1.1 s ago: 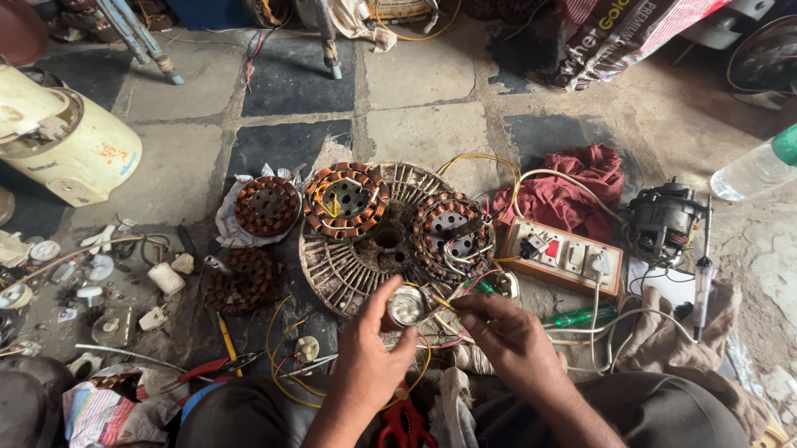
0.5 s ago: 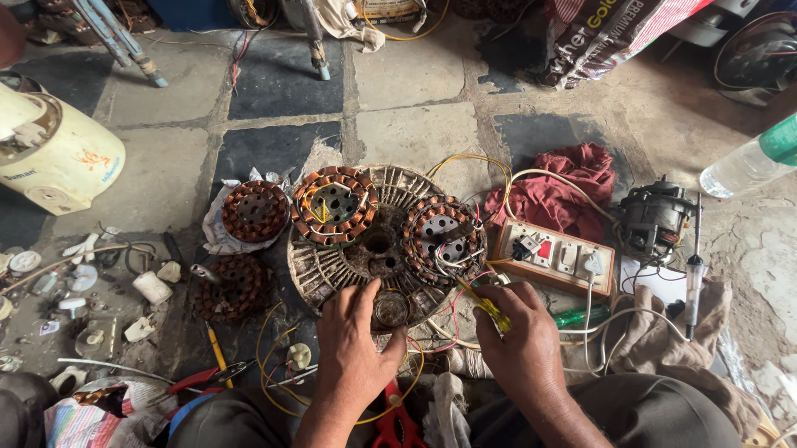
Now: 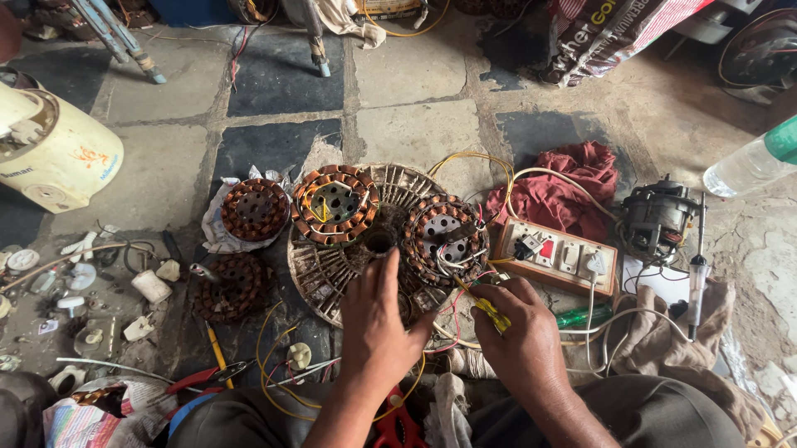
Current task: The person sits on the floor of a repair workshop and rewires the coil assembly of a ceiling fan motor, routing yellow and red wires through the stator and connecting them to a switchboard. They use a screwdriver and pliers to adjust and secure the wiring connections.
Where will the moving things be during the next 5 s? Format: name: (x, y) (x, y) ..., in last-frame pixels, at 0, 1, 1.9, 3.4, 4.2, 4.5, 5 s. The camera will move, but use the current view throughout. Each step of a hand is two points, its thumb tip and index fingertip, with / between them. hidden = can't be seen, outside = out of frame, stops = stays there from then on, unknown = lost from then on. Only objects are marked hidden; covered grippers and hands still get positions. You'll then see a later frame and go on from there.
yellow-handled screwdriver: (484, 306) (470, 299) (467, 300) (464, 298) (456, 320) stops
left hand: (433, 314)/(387, 248) (454, 292)/(399, 225) (456, 292)/(401, 225) (425, 291)/(410, 258) (425, 330)/(422, 288) (421, 336)/(414, 285) (426, 343)/(425, 291)
right hand: (478, 314)/(475, 288) (475, 315)/(468, 284) (472, 318)/(465, 286) (476, 306)/(462, 290) (452, 328)/(445, 306) (452, 331)/(445, 309) (450, 332)/(452, 313)

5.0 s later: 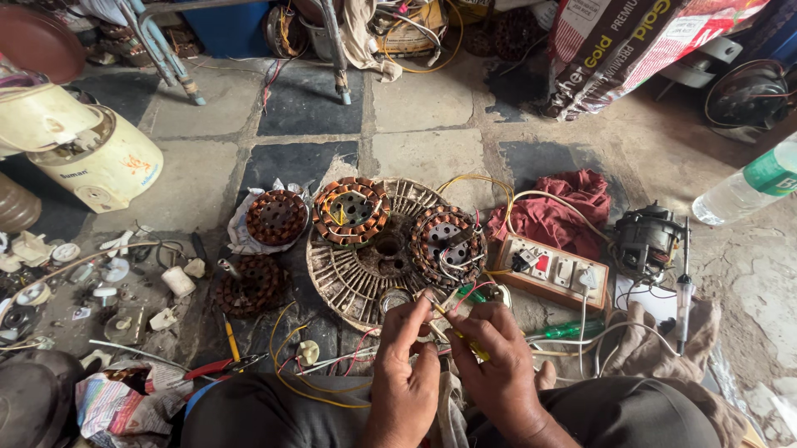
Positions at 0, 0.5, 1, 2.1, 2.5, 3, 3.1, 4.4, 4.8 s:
yellow-handled screwdriver: (458, 330) (481, 337) (464, 337) (446, 335) (445, 335) (441, 338) (447, 335) (482, 312) (476, 312)
left hand: (428, 346)/(429, 296) (412, 335)/(415, 288) (388, 343)/(418, 309) (384, 350)/(412, 309) (389, 355)/(412, 307) (394, 353)/(419, 304) (390, 351)/(414, 302) (410, 286)/(412, 244) (407, 291)/(414, 244)
right hand: (450, 336)/(453, 316) (462, 334)/(464, 315) (454, 345)/(452, 317) (447, 352)/(439, 324) (447, 352)/(438, 325) (447, 352)/(437, 331) (450, 347)/(442, 326) (480, 320)/(474, 293) (475, 324)/(469, 291)

